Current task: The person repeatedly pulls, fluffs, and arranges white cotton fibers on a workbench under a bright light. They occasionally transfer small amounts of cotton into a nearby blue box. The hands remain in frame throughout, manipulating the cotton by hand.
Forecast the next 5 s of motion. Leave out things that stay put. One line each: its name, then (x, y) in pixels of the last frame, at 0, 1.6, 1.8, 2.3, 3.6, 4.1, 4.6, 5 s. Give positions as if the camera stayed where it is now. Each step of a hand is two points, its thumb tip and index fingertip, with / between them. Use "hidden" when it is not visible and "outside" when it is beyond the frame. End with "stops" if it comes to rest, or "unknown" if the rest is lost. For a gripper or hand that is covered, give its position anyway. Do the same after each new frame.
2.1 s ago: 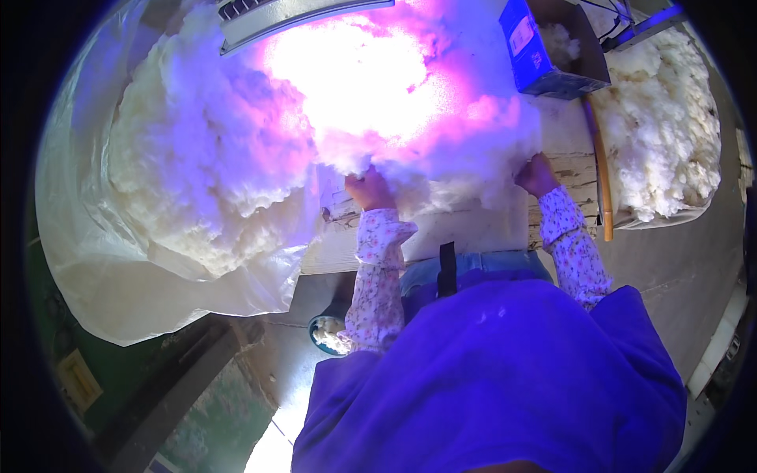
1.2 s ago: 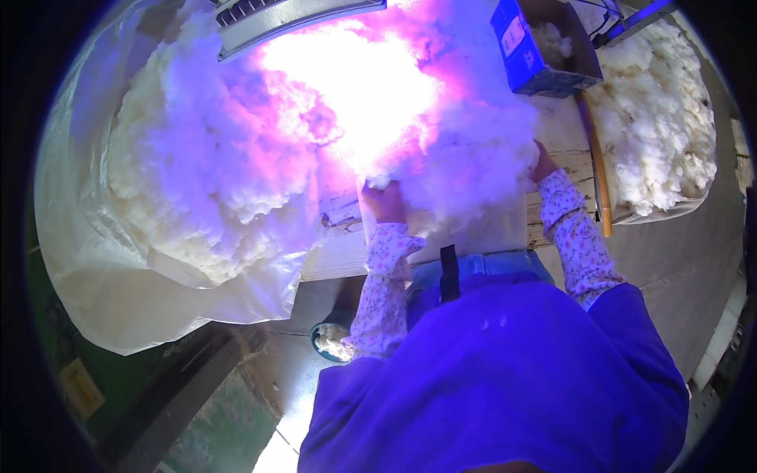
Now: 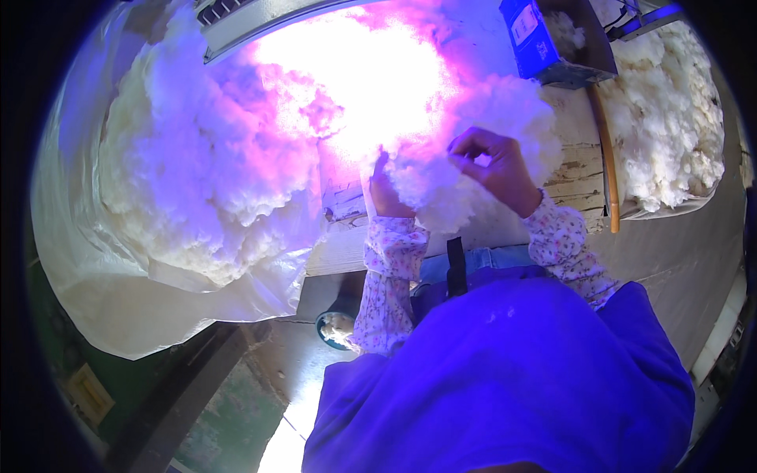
small white cotton tuft: hidden hidden hidden hidden (418, 149) (423, 155) (564, 40) (563, 27)
left hand: (373, 150)/(404, 140) (384, 139)/(398, 143) (396, 135)/(396, 139) (397, 138)/(397, 138) (427, 156)/(409, 145) (433, 159)/(414, 150) (408, 173)/(370, 157) (362, 102)/(335, 96)
right hand: (459, 159)/(458, 154) (467, 148)/(467, 141) (456, 135)/(457, 130) (460, 143)/(457, 134) (434, 133)/(428, 119) (440, 157)/(432, 140) (581, 33)/(578, 24) (551, 48)/(550, 41)

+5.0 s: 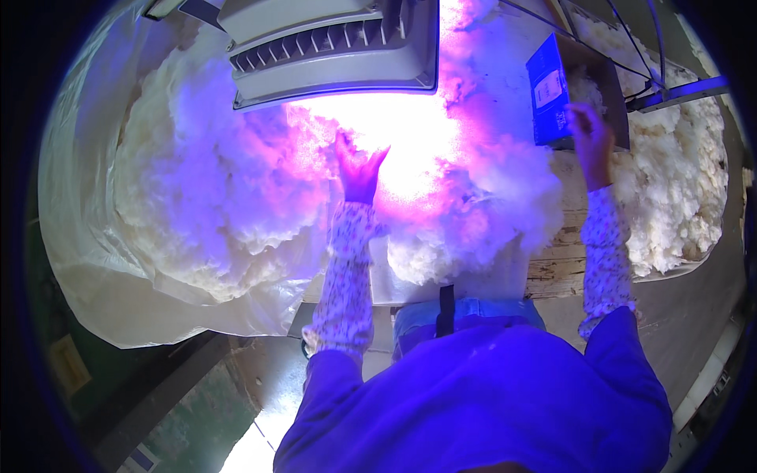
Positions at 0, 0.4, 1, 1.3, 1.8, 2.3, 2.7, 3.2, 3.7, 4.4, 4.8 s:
left hand: (379, 147)/(354, 135) (446, 164)/(438, 168) (455, 193)/(449, 188) (455, 202)/(448, 199) (448, 199)/(409, 158) (427, 191)/(419, 179) (425, 194)/(415, 182) (431, 202)/(426, 188) (464, 206)/(463, 194) (458, 224)/(452, 203) (308, 130)/(290, 123)
right hand: (570, 115)/(569, 107) (445, 153)/(447, 141) (443, 170)/(449, 160) (445, 175)/(445, 170) (448, 190)/(449, 189) (488, 149)/(486, 147) (469, 183)/(466, 180) (463, 186)/(469, 177) (514, 154)/(508, 149) (486, 144)/(485, 131) (452, 196)/(448, 185)

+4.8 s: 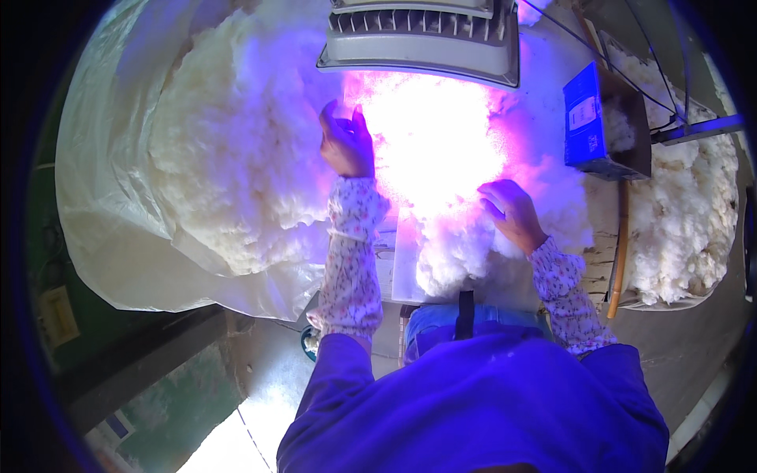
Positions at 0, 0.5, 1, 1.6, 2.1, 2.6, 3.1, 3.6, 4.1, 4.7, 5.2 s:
large fluffy bundle of white cotton: (479, 219) (479, 219) (479, 219) (479, 219) (495, 198) (497, 207) (496, 203) (487, 207) (471, 189) (485, 175) (461, 166)
tiny cotton wisp: (344, 109) (419, 171) (496, 205) hidden hidden hidden hidden hidden hidden hidden hidden
left hand: (356, 116)/(339, 106) (421, 174)/(417, 170) (480, 213)/(480, 201) (488, 229)/(481, 202) (469, 174)/(442, 173) (455, 190)/(438, 177) (418, 181)/(435, 181) (412, 209)/(412, 195) (442, 276)/(446, 240) (385, 162)/(364, 153) (450, 191)/(434, 167)
right hand: (485, 201)/(483, 190) (511, 201)/(511, 187) (509, 211)/(508, 203) (601, 201)/(601, 194) (519, 213)/(527, 189) (552, 192)/(550, 179) (543, 199)/(534, 186) (549, 202)/(553, 184) (506, 260)/(508, 231) (584, 148)/(574, 140) (495, 198)/(500, 173)

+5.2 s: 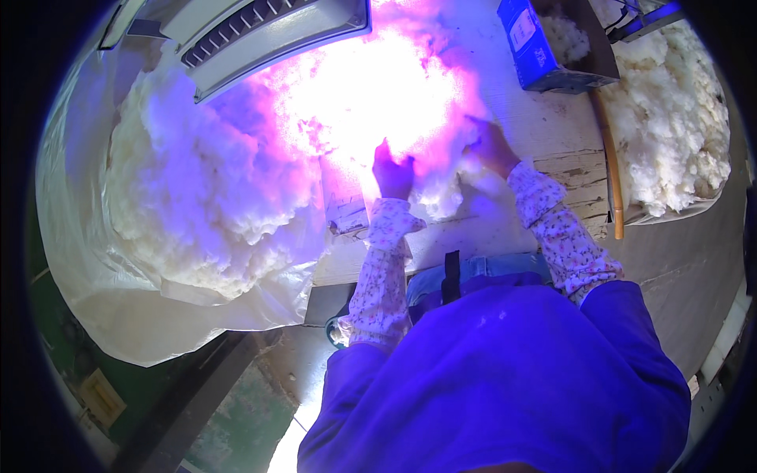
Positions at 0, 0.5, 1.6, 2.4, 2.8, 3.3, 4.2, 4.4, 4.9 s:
large fluffy bundle of white cotton: (414, 124) (432, 123) (460, 128) (464, 128) (449, 135) (447, 139) (450, 140) (449, 141) (453, 145)
left hand: (408, 152)/(385, 133) (420, 160)/(419, 144) (372, 170)/(367, 165) (412, 171)/(402, 159) (425, 159)/(420, 153) (438, 166)/(416, 157) (455, 143)/(438, 116) (455, 146)/(432, 116) (477, 169)/(451, 127)
right hand: (458, 145)/(456, 118) (461, 136)/(461, 118) (532, 108)/(530, 92) (511, 116)/(493, 106) (499, 125)/(488, 117) (468, 137)/(465, 127) (472, 198)/(471, 193) (478, 182)/(477, 175) (487, 138)/(489, 137)

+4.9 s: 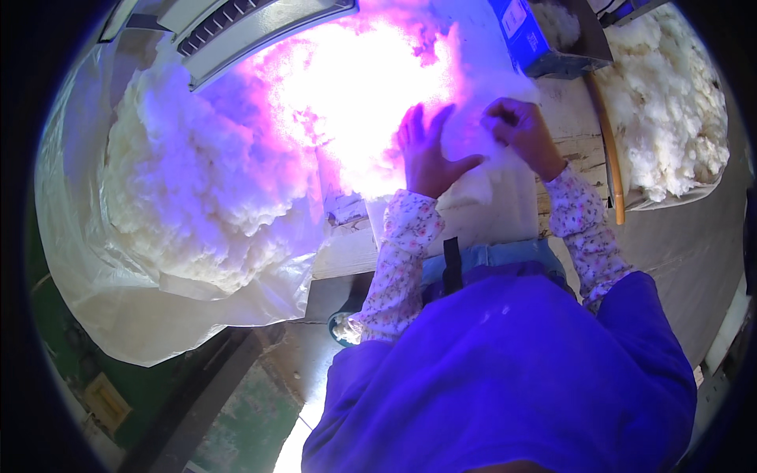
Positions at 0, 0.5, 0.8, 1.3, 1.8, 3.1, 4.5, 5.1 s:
large fluffy bundle of white cotton: (450, 130) (440, 128) (440, 136) (453, 140) (457, 137) (457, 137) (447, 113) (445, 130)
small white cotton tuft: hidden hidden (434, 102) (519, 15) (559, 27) hidden hidden hidden
left hand: (475, 155)/(447, 113) (470, 152)/(465, 140) (463, 154)/(454, 133) (432, 142)/(426, 130) (403, 184)/(390, 158) (426, 213)/(399, 172) (394, 148)/(397, 142) (421, 153)/(418, 145)
right hand: (484, 122)/(485, 122) (436, 86)/(428, 77) (429, 100)/(427, 94) (535, 18)/(535, 12) (563, 45)/(563, 40) (590, 40)/(593, 36) (497, 106)/(484, 98) (472, 89)/(456, 82)

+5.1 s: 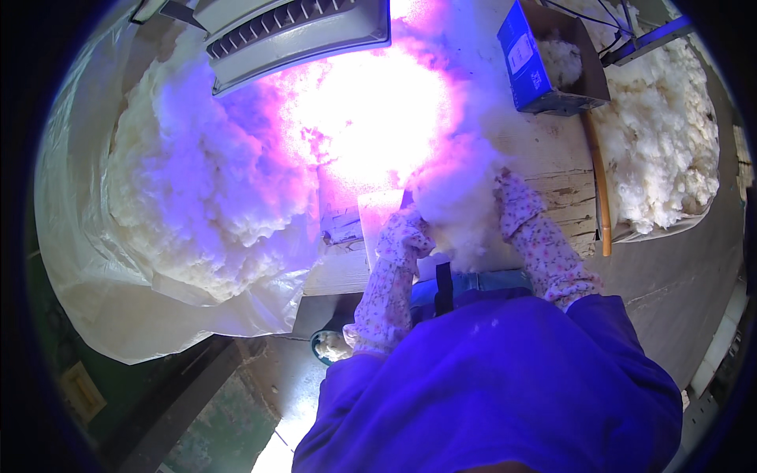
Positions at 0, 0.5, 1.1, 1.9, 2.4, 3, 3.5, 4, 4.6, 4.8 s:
large fluffy bundle of white cotton: (444, 160) (463, 153) (508, 168) (616, 166) (676, 144) (662, 131) stops
left hand: (419, 180)/(416, 173) (399, 181)/(398, 177) (433, 158)/(445, 148) (541, 146)/(544, 151) (512, 177)/(513, 178) (468, 244)/(465, 245) (477, 250)/(472, 253) (482, 232)/(481, 233) (347, 199)/(331, 190) (282, 141)/(256, 125)
right hand: (472, 122)/(458, 114) (493, 144)/(479, 132) (505, 156)/(493, 142) (618, 173)/(607, 159) (666, 167)/(664, 171) (668, 167)/(685, 171) (611, 162)/(615, 155) (640, 159)/(639, 154) (488, 202)/(489, 193) (491, 198)/(494, 191)

